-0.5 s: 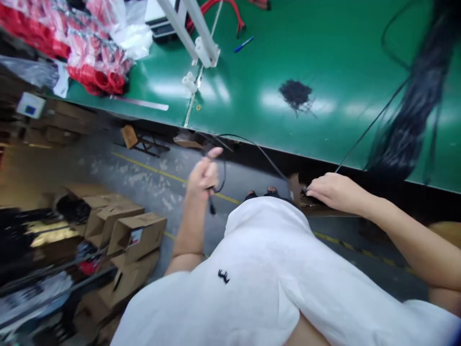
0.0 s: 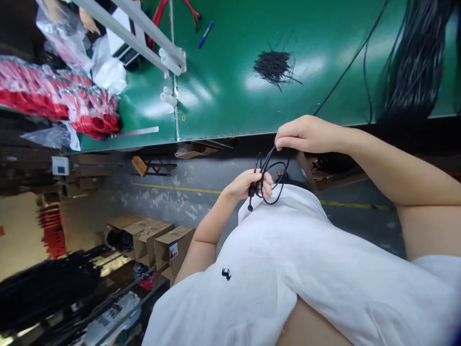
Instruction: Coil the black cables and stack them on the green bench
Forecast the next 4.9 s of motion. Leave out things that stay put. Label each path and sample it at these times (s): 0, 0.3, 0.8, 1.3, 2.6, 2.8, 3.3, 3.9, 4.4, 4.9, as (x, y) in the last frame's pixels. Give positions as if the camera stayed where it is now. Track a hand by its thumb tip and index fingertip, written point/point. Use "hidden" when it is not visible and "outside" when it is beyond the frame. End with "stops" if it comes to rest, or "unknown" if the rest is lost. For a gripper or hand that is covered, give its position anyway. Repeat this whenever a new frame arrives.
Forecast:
black cable: (268, 179) (261, 178) (260, 176) (227, 176) (248, 184) (247, 183) (252, 184) (238, 175) (206, 180) (254, 186)
left hand: (265, 171)/(267, 182) (255, 169)/(268, 174) (262, 172)/(274, 178) (212, 172)/(218, 178) (255, 185)/(260, 190) (250, 186)/(258, 191) (248, 172)/(259, 177) (225, 169)/(237, 173) (200, 163)/(205, 155) (249, 183)/(253, 196)
right hand: (276, 143)/(277, 151) (283, 136)/(278, 144) (273, 154)/(259, 154) (310, 145)/(311, 123) (262, 178)/(269, 179) (263, 166)/(271, 170) (253, 166)/(254, 171) unknown

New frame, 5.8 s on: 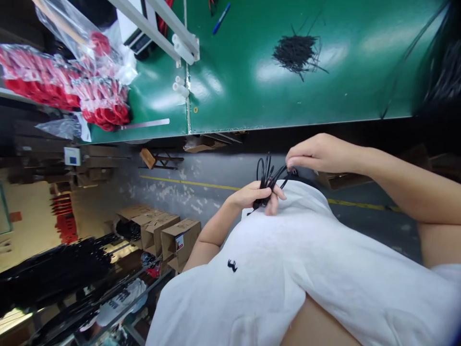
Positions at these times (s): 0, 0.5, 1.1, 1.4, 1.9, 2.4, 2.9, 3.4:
black cable: (269, 177) (214, 171) (245, 169) (270, 176) (233, 175) (259, 180) (247, 157) (244, 152)
left hand: (273, 192)/(284, 200) (172, 167)/(179, 153) (258, 162)/(265, 165) (263, 171)/(269, 182) (227, 162)/(236, 159) (270, 198)/(276, 202) (245, 162)/(248, 177) (219, 153)/(235, 162)
right hand: (285, 162)/(289, 168) (335, 155)/(337, 159) (297, 164)/(296, 168) (321, 116)/(321, 119) (319, 162)/(316, 158) (271, 176)/(252, 154) (249, 154)/(250, 155) (251, 140)/(252, 144)

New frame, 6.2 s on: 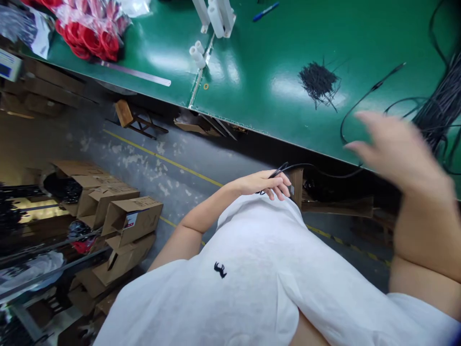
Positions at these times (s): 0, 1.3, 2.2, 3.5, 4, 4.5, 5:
black cable: (317, 170) (249, 185) (252, 177) (260, 194) (216, 169) (260, 188) (235, 174)
left hand: (287, 179)/(287, 184) (249, 165)/(262, 188) (236, 168)/(247, 180) (262, 191)/(267, 198) (201, 155)/(214, 149) (256, 189)/(259, 201) (240, 171)/(246, 174)
right hand: (317, 158)/(318, 132) (256, 168)/(245, 166) (265, 158)/(256, 158) (266, 186)/(267, 187) (304, 173)/(302, 177) (273, 178)/(276, 184) (273, 206)/(275, 210)

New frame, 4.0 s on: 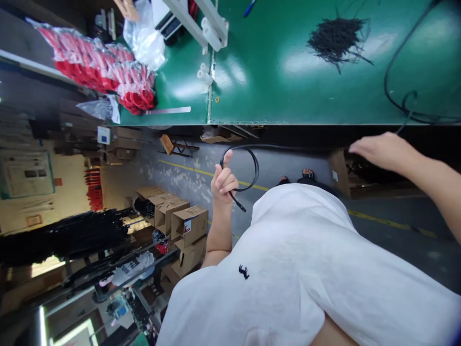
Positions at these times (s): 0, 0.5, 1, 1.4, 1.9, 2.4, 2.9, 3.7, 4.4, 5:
black cable: (241, 169) (286, 179) (258, 170) (288, 181) (246, 168) (256, 170) (275, 173) (241, 166) (275, 182) (251, 158)
left hand: (224, 160)/(234, 152) (281, 182)/(288, 193) (261, 167)/(269, 168) (286, 179)/(294, 188) (251, 163)/(258, 164) (223, 164)/(233, 165) (277, 179)/(282, 184) (250, 162)/(254, 164) (277, 186)/(286, 192) (241, 148)/(240, 162)
right hand: (343, 151)/(342, 156) (299, 166)/(305, 171) (305, 197)/(310, 201) (299, 166)/(306, 170) (310, 197)/(311, 198) (335, 142)/(334, 148) (293, 167)/(295, 173) (319, 183)/(322, 187) (282, 174)/(276, 178) (266, 153)/(271, 145)

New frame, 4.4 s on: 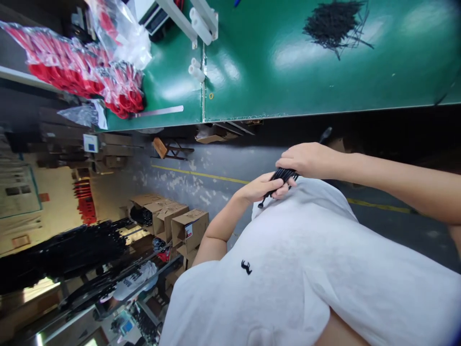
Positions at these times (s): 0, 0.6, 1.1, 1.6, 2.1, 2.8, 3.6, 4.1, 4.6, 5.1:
black cable: (282, 178) (255, 154) (256, 174) (249, 156) (248, 155) (276, 140) (294, 120) (306, 124) (290, 118) (295, 98)
left hand: (288, 181)/(295, 187) (244, 144)/(244, 159) (251, 169)/(259, 176) (252, 164)/(258, 165) (246, 158)/(253, 167) (276, 121)/(273, 135) (303, 97)/(295, 123) (301, 104)/(304, 126) (287, 110)/(292, 127) (292, 93)/(304, 107)
right hand: (288, 168)/(282, 173) (271, 147)/(274, 140) (258, 158)/(248, 163) (245, 171)/(249, 171) (249, 163)/(255, 165) (273, 128)/(268, 129) (290, 119)/(285, 112) (297, 119)/(278, 119) (337, 57)/(333, 58) (380, 21)/(379, 23)

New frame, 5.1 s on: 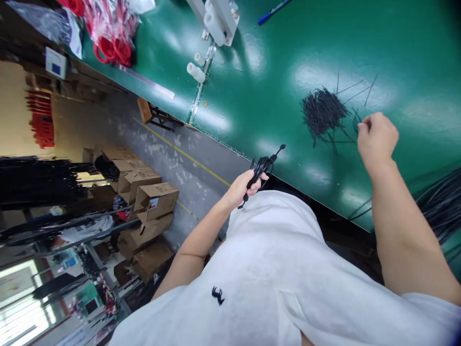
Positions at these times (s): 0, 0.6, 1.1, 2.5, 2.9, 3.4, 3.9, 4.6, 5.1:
black cable: (260, 171) (268, 168) (257, 168) (261, 178) (271, 157) (277, 153) (278, 144) (270, 136) (266, 125)
black twist tie: (358, 117) (269, 174) (263, 177) (282, 182) (286, 153) hidden hidden (282, 147) (257, 139)
left hand: (256, 169)/(266, 178) (263, 171)/(262, 171) (259, 177)/(264, 176) (283, 188)/(290, 179) (284, 163)/(288, 146) (280, 156)/(278, 154) (279, 157)/(279, 157) (281, 145)/(284, 143) (254, 117)/(258, 118)
right hand: (363, 126)/(364, 124) (268, 171)/(272, 172) (266, 178)/(264, 181) (289, 181)/(291, 185) (287, 152)/(289, 159) (282, 157)/(283, 159) (280, 157)/(280, 158) (282, 147)/(283, 152) (267, 143)/(270, 153)

